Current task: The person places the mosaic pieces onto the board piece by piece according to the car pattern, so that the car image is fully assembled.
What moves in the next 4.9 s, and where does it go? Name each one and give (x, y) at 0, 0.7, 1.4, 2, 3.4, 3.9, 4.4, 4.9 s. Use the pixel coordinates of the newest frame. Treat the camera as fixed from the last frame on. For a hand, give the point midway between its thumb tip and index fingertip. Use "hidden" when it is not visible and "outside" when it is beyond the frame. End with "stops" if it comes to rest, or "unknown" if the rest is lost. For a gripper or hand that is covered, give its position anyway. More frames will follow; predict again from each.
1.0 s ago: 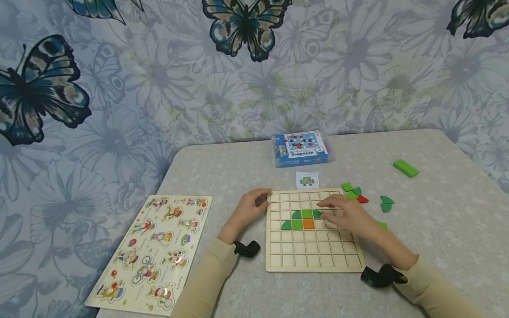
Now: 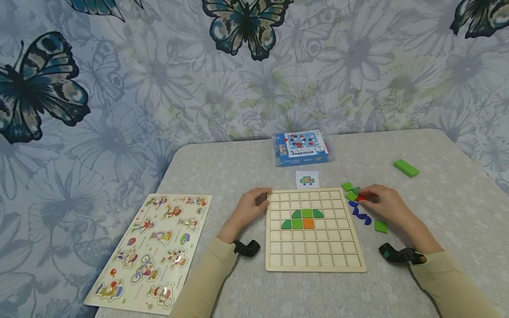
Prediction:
red quarter-circle tile: (361, 198) (364, 194) (363, 192) (334, 202) (320, 222) stops
right hand: (353, 198) (358, 191) (354, 193) (325, 203) (309, 223) (344, 191) (350, 189) (349, 191)

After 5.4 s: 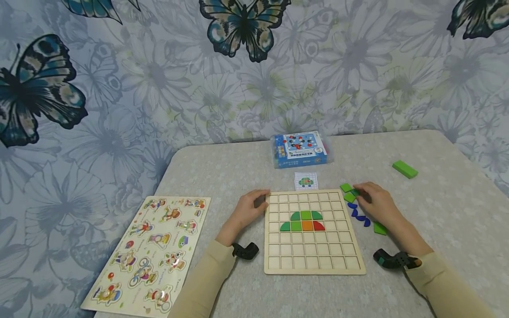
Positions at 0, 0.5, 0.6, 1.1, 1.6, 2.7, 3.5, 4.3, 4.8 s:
dark green quarter-circle tile: (355, 193) (357, 193) (357, 193) (358, 192) (346, 194) (330, 225) stops
dark green quarter-circle tile: (386, 201) (386, 201) (386, 201) (386, 201) (386, 201) (386, 201) hidden (383, 199) (375, 197)
right hand: (348, 191) (350, 192) (350, 191) (350, 191) (337, 193) (317, 226) (376, 196) (370, 197) (369, 197)

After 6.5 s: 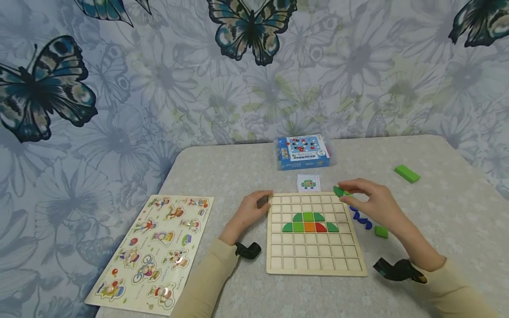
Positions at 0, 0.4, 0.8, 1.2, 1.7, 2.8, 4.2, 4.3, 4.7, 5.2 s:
dark green quarter-circle tile: (339, 192) (289, 224) (288, 239) stops
light green square tile: (351, 199) (351, 199) (351, 199) (351, 199) (351, 199) (351, 199) (298, 230) (299, 234) stops
right hand: (333, 193) (283, 225) (279, 240) (279, 240) (280, 234) (344, 198) (290, 231) (290, 233) (290, 236) (306, 213)

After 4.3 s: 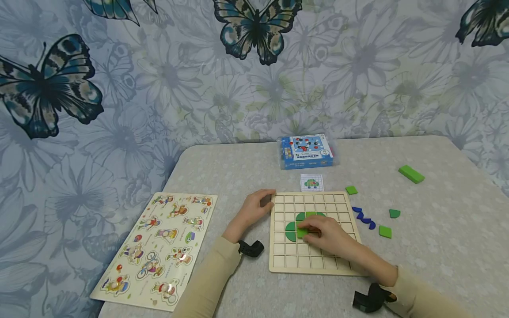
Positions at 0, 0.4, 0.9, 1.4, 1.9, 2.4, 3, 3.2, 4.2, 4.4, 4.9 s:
light green square tile: (352, 190) (352, 190) (352, 190) (352, 190) (350, 189) (349, 188) (315, 230) (314, 234) stops
right hand: (293, 231) (292, 235) (309, 211) (344, 183) (345, 188) (342, 188) (308, 230) (306, 234) (330, 226) (357, 221) (375, 231)

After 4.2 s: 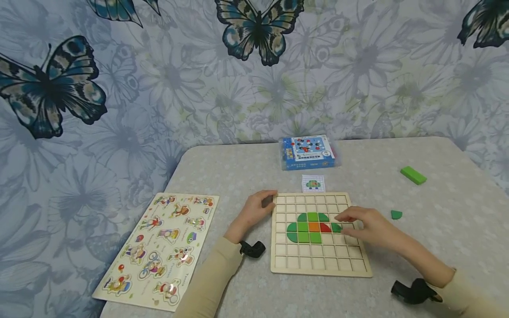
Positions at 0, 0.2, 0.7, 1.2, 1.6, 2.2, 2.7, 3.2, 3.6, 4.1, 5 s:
light green square tile: (387, 232) (387, 232) (387, 231) (363, 224) (331, 233) (327, 238) stops
dark green quarter-circle tile: (396, 215) (396, 215) (396, 215) (396, 215) (396, 215) (396, 215) (396, 214) (397, 213) (388, 210) (343, 228) (339, 238)
right hand: (332, 227) (358, 222) (377, 232) (354, 225) (320, 234) (318, 239) (362, 204) (381, 212) (373, 211) (330, 231) (334, 223)

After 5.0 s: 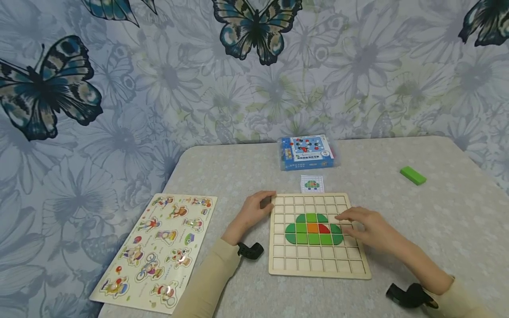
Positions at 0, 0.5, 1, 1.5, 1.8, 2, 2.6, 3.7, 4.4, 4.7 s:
blue semicircle tile: (357, 210) (357, 210) (356, 209) (308, 242) (303, 252) stops
blue semicircle tile: (361, 218) (361, 218) (361, 218) (361, 218) (361, 218) (361, 218) hidden (360, 216) (359, 215) (339, 214)
right hand: (333, 225) (347, 209) (345, 208) (297, 243) (290, 254) (289, 255) (328, 213) (349, 216) (351, 213) (331, 215)

